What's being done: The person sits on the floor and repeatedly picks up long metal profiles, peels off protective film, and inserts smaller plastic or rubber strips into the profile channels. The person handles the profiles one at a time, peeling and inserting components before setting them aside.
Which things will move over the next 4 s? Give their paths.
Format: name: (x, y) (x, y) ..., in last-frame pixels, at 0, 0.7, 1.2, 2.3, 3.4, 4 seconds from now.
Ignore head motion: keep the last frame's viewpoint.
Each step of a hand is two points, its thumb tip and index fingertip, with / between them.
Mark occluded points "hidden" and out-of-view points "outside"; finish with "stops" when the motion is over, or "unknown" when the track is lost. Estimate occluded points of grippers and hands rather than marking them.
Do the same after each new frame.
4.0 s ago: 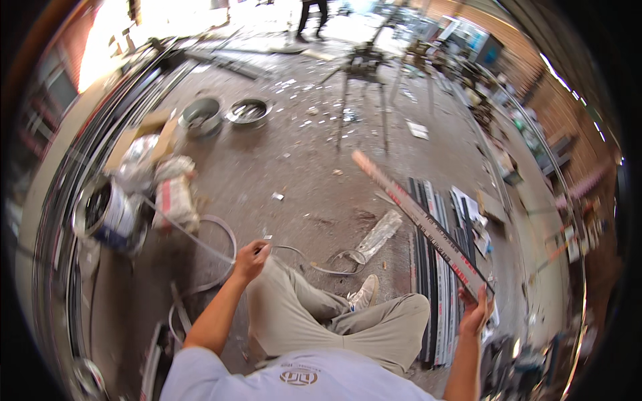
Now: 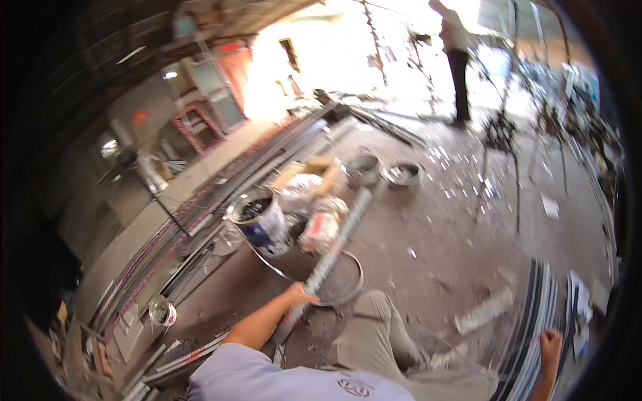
dark metal profile with printed film: (326, 263) (341, 238) (377, 268) (398, 291) (369, 292) (364, 298)
long gray sealing strip: hidden (480, 301) (408, 297) (416, 295) (459, 306) (477, 334)
left hand: (316, 301)/(307, 293) (349, 238)/(354, 242) (377, 255)/(385, 269) (402, 288)/(402, 301) (376, 288)/(384, 294) (365, 288)/(381, 291)
right hand: (542, 337)/(544, 338) (491, 326)/(495, 303) (411, 291)/(405, 283) (434, 284)/(426, 281) (574, 296)/(574, 291) (538, 300)/(538, 292)

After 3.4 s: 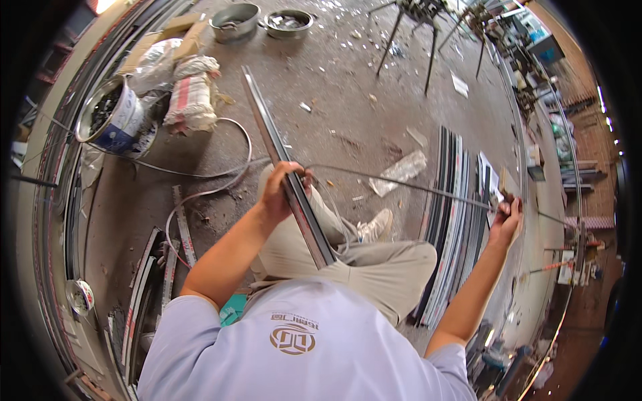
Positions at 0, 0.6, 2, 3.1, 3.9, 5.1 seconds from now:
dark metal profile with printed film: (283, 170) (277, 179) (286, 192) (268, 169) (312, 191) (322, 196)
long gray sealing strip: (401, 183) (423, 217) (372, 247) (372, 232) (423, 214) (430, 247)
left hand: (292, 164)/(303, 170) (281, 168)/(294, 164) (266, 166)/(288, 155) (318, 192)/(301, 146) (254, 178)/(265, 178) (307, 185)/(320, 188)
right hand: (516, 201)/(515, 196) (493, 198)/(491, 188) (371, 255)/(376, 251) (376, 236)/(377, 234) (375, 203)/(373, 202) (348, 210)/(346, 205)

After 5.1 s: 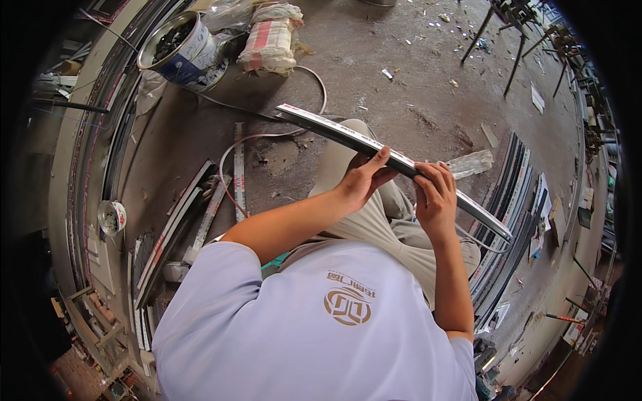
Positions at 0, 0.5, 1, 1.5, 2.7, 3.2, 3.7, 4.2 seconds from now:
dark metal profile with printed film: (396, 162) (397, 163) (399, 168) (391, 187) (419, 189) (413, 180) stops
long gray sealing strip: (487, 245) (486, 241) (489, 250) (486, 252) hidden (455, 213) (454, 209) (467, 212)
teal-handled scissors: hidden hidden hidden hidden hidden (395, 310) (382, 304) (456, 297)
left hand: (384, 147)/(395, 154) (390, 155)/(405, 155) (373, 147)/(381, 154) (384, 200)/(373, 196) (423, 205)/(427, 185) (423, 204)/(415, 184) (419, 200)/(415, 180) (431, 198)/(418, 175)
right hand: (418, 183)/(418, 178) (425, 191)/(420, 182) (438, 202)/(436, 194) (412, 208)/(407, 198) (460, 234)/(485, 229) (394, 308)/(397, 312) (386, 303)/(387, 308) (474, 286)/(470, 276)

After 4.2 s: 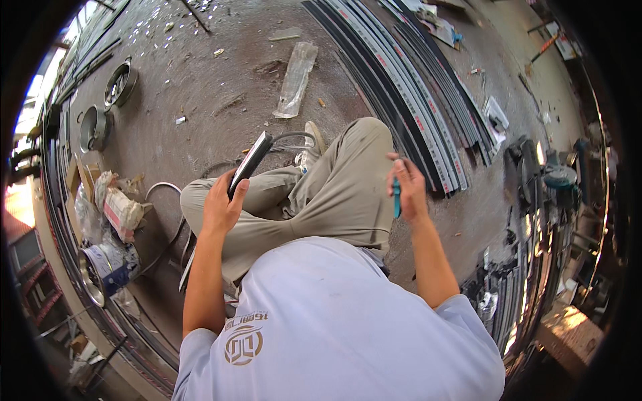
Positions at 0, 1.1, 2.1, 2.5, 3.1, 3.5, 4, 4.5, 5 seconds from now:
dark metal profile with printed film: (231, 190) (192, 212) (206, 209) (211, 234) (184, 250) (170, 258) (170, 258) (170, 258) (178, 251)
long gray sealing strip: (293, 135) (248, 171) (202, 187) (202, 187) (224, 171) (182, 193) (160, 200) (160, 208) (173, 234)
teal-handled scissors: (396, 190) (265, 199) hidden hidden hidden hidden hidden hidden hidden
left hand: (247, 181)/(235, 171) (215, 183)/(221, 179) (227, 189)/(232, 194) (242, 210)/(246, 206) (228, 229)/(220, 208) (216, 228)/(207, 202) (185, 190)/(192, 182) (205, 218)/(196, 193) (223, 225)/(214, 204)
right hand: (397, 162)/(387, 156) (258, 210)/(261, 195) (376, 134)/(384, 122) (271, 197)/(262, 174) (259, 163)/(260, 163) (234, 169)/(223, 163) (199, 194)/(194, 178) (200, 172)/(190, 160) (216, 206)/(209, 198)

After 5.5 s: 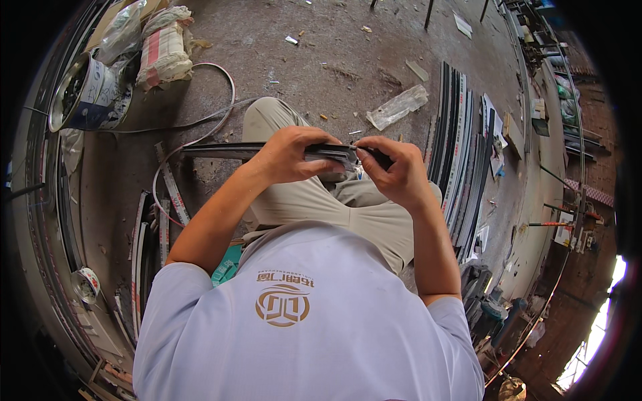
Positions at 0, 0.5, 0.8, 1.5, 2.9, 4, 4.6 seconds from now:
dark metal profile with printed film: (271, 150) (267, 150) (267, 153) (266, 154) (263, 158) (271, 165) (258, 158)
long gray sealing strip: (371, 152) (358, 152) (358, 154) (357, 158) (338, 158) (342, 165) (305, 156)
left hand: (336, 169)/(340, 148) (335, 172)/(337, 150) (334, 175)/(337, 152) (330, 174)/(333, 152) (326, 160)/(328, 151) (279, 164)/(280, 156) (239, 152)/(238, 146)
right hand: (360, 156)/(359, 147) (354, 157)/(357, 147) (356, 160)/(362, 153) (353, 159)/(358, 154) (357, 176)/(367, 168) (349, 179)/(350, 163) (374, 180)/(375, 164)

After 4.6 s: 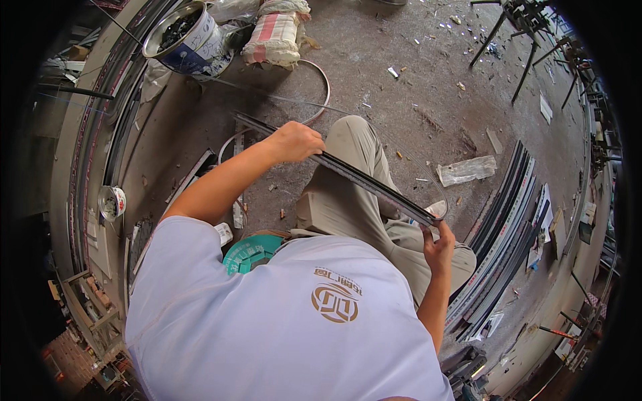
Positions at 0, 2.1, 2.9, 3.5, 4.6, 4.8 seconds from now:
dark metal profile with printed film: (336, 166) (339, 167) (370, 184) (380, 192) (409, 194) (402, 187)
long gray sealing strip: (376, 182) (402, 198) (411, 198) (443, 204) (468, 184) (464, 180)
teal-handled scissors: hidden hidden hidden (387, 298) (444, 317) (471, 293)
left hand: (318, 154)/(320, 149) (376, 188)/(375, 184) (386, 197)/(381, 185) (386, 207)/(399, 187) (426, 208)/(438, 193) (421, 200)/(432, 185)
right hand: (425, 228)/(431, 215) (422, 222)/(428, 213) (422, 219)/(429, 212) (415, 304)/(417, 304) (435, 314)/(435, 309) (458, 284)/(456, 284)

